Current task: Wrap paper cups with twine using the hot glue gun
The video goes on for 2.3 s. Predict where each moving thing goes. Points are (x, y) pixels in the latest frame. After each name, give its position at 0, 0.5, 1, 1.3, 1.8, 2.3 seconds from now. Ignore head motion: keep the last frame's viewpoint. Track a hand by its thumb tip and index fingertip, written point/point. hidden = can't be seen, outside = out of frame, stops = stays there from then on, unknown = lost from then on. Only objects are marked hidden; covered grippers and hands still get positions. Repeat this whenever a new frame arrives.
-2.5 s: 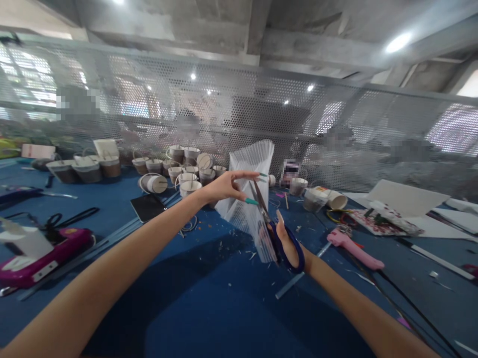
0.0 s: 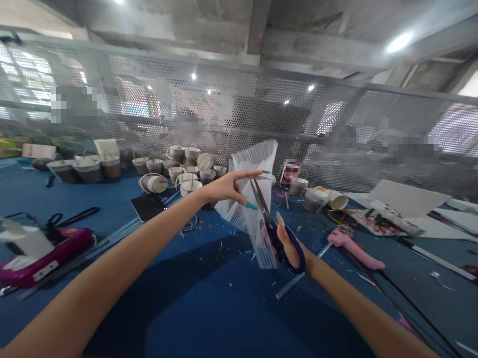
left hand: (249, 204)/(264, 173) (251, 204)/(264, 171) (251, 203)/(264, 171) (251, 203)/(263, 171) (250, 203)/(263, 171) (249, 184)/(252, 178)

